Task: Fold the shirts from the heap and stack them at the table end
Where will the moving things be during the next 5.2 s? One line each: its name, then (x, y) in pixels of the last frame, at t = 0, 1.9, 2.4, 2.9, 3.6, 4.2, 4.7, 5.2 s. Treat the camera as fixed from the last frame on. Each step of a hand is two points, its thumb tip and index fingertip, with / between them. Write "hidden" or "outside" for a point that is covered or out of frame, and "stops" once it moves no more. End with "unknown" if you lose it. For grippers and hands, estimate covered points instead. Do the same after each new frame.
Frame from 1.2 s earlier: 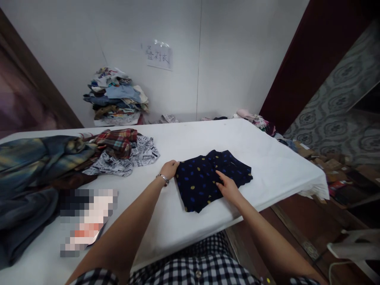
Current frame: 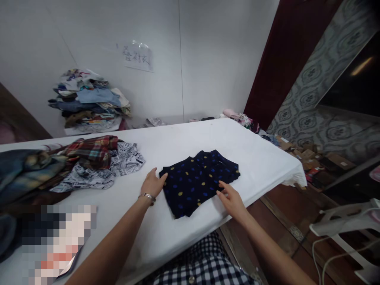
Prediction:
navy polka-dot shirt: (197, 181) (167, 185) (169, 181) (170, 195) (177, 197) (172, 199) (165, 194) (190, 174)
right hand: (217, 191)/(216, 181) (191, 171)/(200, 155) (199, 190)/(197, 168) (197, 182)/(203, 169) (192, 187)/(201, 169) (195, 184)/(192, 185) (180, 189)/(179, 183) (205, 167)/(202, 165)

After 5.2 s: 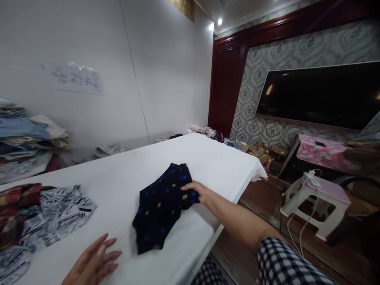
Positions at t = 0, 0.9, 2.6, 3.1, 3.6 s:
navy polka-dot shirt: (163, 205) (186, 194) (217, 156) (218, 159) (218, 162)
right hand: (181, 189)/(177, 189) (205, 192)/(203, 201) (225, 156)/(227, 157) unknown

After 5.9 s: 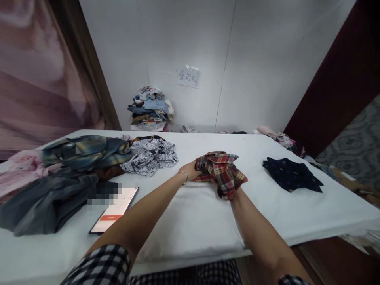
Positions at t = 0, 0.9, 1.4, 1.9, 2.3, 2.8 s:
red and brown plaid shirt: (221, 172) (198, 172) (199, 171) (198, 166) (197, 167) (201, 166)
left hand: (202, 172)/(199, 166) (162, 183)/(160, 171) (167, 169)/(167, 170) (151, 167)/(150, 167) (174, 173)/(173, 168) (164, 169)/(166, 169)

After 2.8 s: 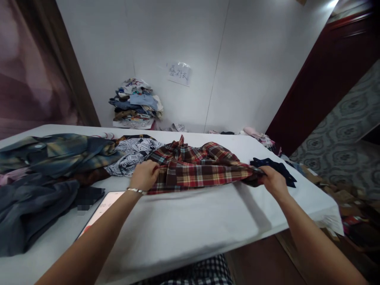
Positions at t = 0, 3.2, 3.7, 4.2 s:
left hand: (156, 171)/(158, 171) (160, 146)/(157, 151) (159, 173)/(154, 179) (149, 168)/(147, 173)
right hand: (262, 179)/(254, 172) (246, 131)/(247, 130) (237, 166)/(239, 164) (249, 176)/(249, 176)

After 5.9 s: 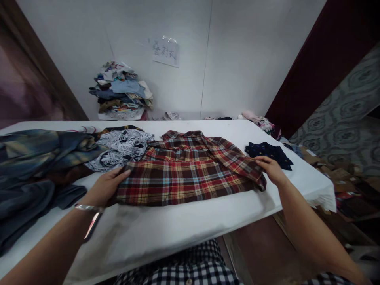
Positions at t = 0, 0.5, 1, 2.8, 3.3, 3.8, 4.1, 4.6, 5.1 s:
red and brown plaid shirt: (187, 169) (189, 174) (188, 176) (187, 156) (187, 156) (188, 157) (189, 158) (190, 163) (189, 163)
left hand: (133, 171)/(131, 169) (141, 180)/(137, 188) (161, 146)/(157, 145) unknown
right hand: (255, 162)/(254, 160) (255, 168)/(254, 164) (231, 153)/(237, 147) (302, 157)/(298, 158) (262, 127)/(260, 126) (257, 167)/(254, 162) (267, 166)/(264, 166) (255, 175)/(255, 175) (254, 171)/(255, 172)

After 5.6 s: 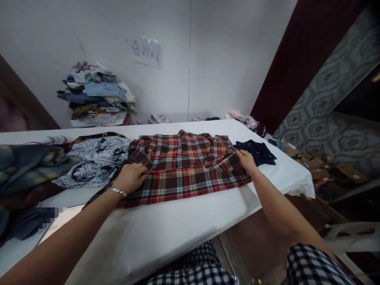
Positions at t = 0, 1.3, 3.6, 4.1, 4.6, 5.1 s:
left hand: (147, 174)/(147, 175) (134, 190)/(137, 180) (123, 176)/(119, 178) (149, 197)/(150, 187) (149, 203)/(152, 189) (151, 187)/(155, 178)
right hand: (235, 153)/(233, 157) (227, 137)/(227, 137) (249, 180)/(243, 172) (236, 163)/(239, 164) (258, 155)/(256, 152) (251, 161)/(246, 164)

